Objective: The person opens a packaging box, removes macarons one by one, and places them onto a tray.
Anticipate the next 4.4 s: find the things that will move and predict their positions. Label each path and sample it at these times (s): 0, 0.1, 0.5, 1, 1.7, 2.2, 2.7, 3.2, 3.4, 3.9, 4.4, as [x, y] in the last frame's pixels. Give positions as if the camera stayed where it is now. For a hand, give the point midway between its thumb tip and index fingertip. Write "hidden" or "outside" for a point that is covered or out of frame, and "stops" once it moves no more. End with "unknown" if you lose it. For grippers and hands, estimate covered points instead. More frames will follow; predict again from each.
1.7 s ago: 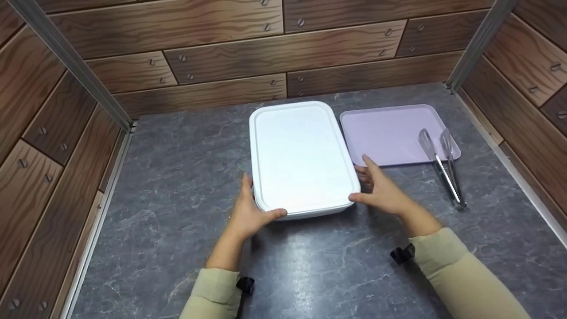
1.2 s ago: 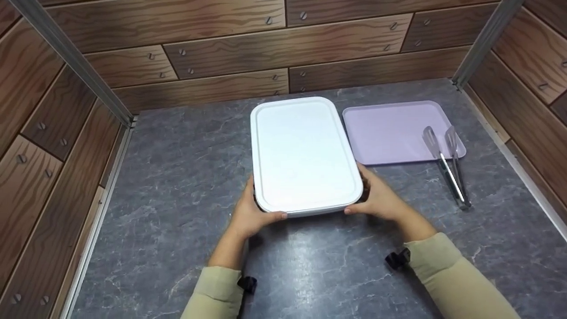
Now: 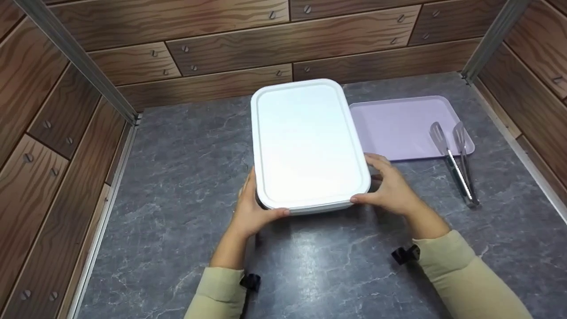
white plastic box lid: [308, 144] [306, 141] [298, 138] [267, 126] [241, 134] [212, 143] [196, 154] [195, 166] stops
left hand: [281, 189] [280, 188] [264, 177] [229, 170] [198, 176] [169, 186] [157, 196] [158, 205] [159, 208] [161, 211] [176, 213]
right hand: [359, 182] [359, 180] [350, 178] [327, 168] [303, 176] [271, 184] [252, 195] [246, 203] stops

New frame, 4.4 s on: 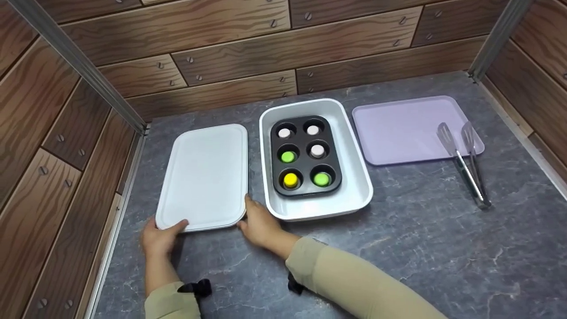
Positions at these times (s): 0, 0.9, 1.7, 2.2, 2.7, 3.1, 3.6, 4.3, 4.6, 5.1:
metal tongs: [467, 162] [467, 162] [467, 162] [467, 162] [467, 162] [467, 162] [464, 160] [471, 148] [457, 137] [408, 134]
left hand: [185, 220] [183, 222] [223, 197] [273, 202] [280, 200] [284, 203] stops
right hand: [252, 211] [249, 212] [260, 213] [359, 145] [439, 131] [470, 147] [472, 172] [476, 169] [464, 162] [431, 159]

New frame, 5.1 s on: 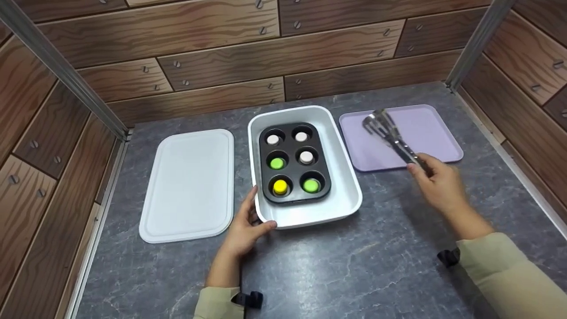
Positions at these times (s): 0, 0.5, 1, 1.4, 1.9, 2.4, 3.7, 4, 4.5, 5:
metal tongs: [396, 142] [371, 148] [347, 155] [329, 157] [316, 172] [306, 180] [301, 183] [300, 184] [305, 174] [313, 153]
yellow macaron: [280, 186] [280, 186] [280, 186] [280, 186] [280, 186] [280, 186] [279, 186] [279, 186] [278, 175] [286, 152]
right hand: [416, 165] [393, 166] [370, 167] [354, 166] [341, 178] [335, 184] [332, 187] [332, 187] [334, 179] [344, 160]

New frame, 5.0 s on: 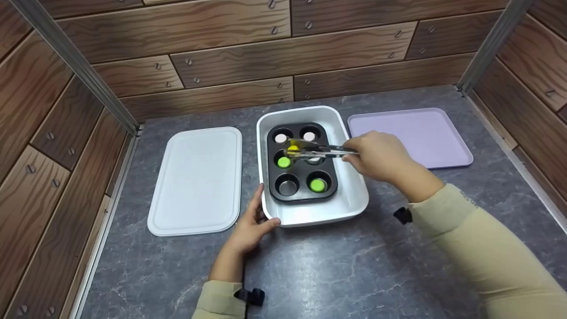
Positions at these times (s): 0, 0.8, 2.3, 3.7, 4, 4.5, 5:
metal tongs: [322, 151] [356, 122] [385, 126] [387, 122] [377, 118] [340, 130] [319, 142]
yellow macaron: [293, 151] [325, 117] [365, 121] stops
right hand: [351, 161] [385, 132] [405, 143] [404, 139] [395, 135] [363, 143] [345, 151]

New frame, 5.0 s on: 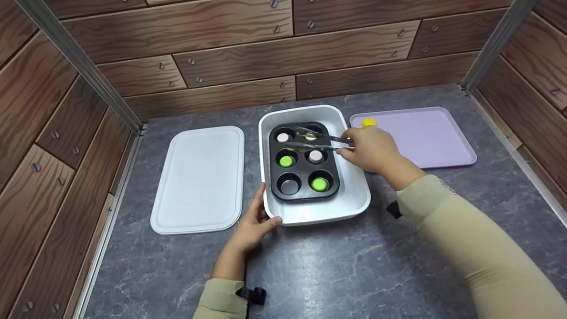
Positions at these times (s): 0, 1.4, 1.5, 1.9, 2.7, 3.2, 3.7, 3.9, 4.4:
metal tongs: [321, 141] [305, 154] [305, 154] [304, 154] [305, 154] [308, 149] [319, 142] [323, 141] [348, 121]
green macaron: [286, 160] [286, 160] [286, 160] [286, 160] [286, 157] [285, 150] [293, 142] [297, 141] [320, 121]
right hand: [348, 150] [331, 160] [331, 161] [331, 163] [334, 165] [336, 160] [346, 153] [351, 153] [374, 135]

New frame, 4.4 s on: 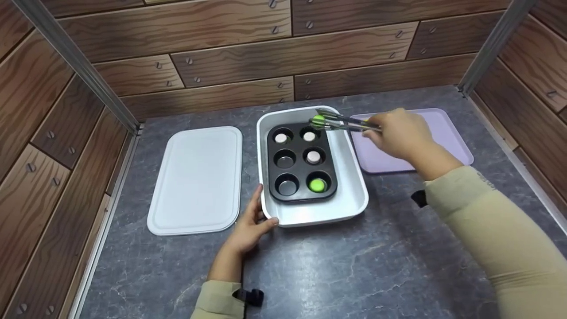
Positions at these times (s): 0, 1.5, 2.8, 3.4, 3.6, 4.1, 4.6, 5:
metal tongs: [346, 122] [411, 114] [416, 123] [404, 115] [388, 110] [345, 113] [324, 125] [311, 132]
green macaron: [318, 121] [387, 109] [396, 122] stops
right hand: [372, 136] [429, 131] [436, 142] [422, 130] [408, 125] [370, 130] [351, 140] [336, 143]

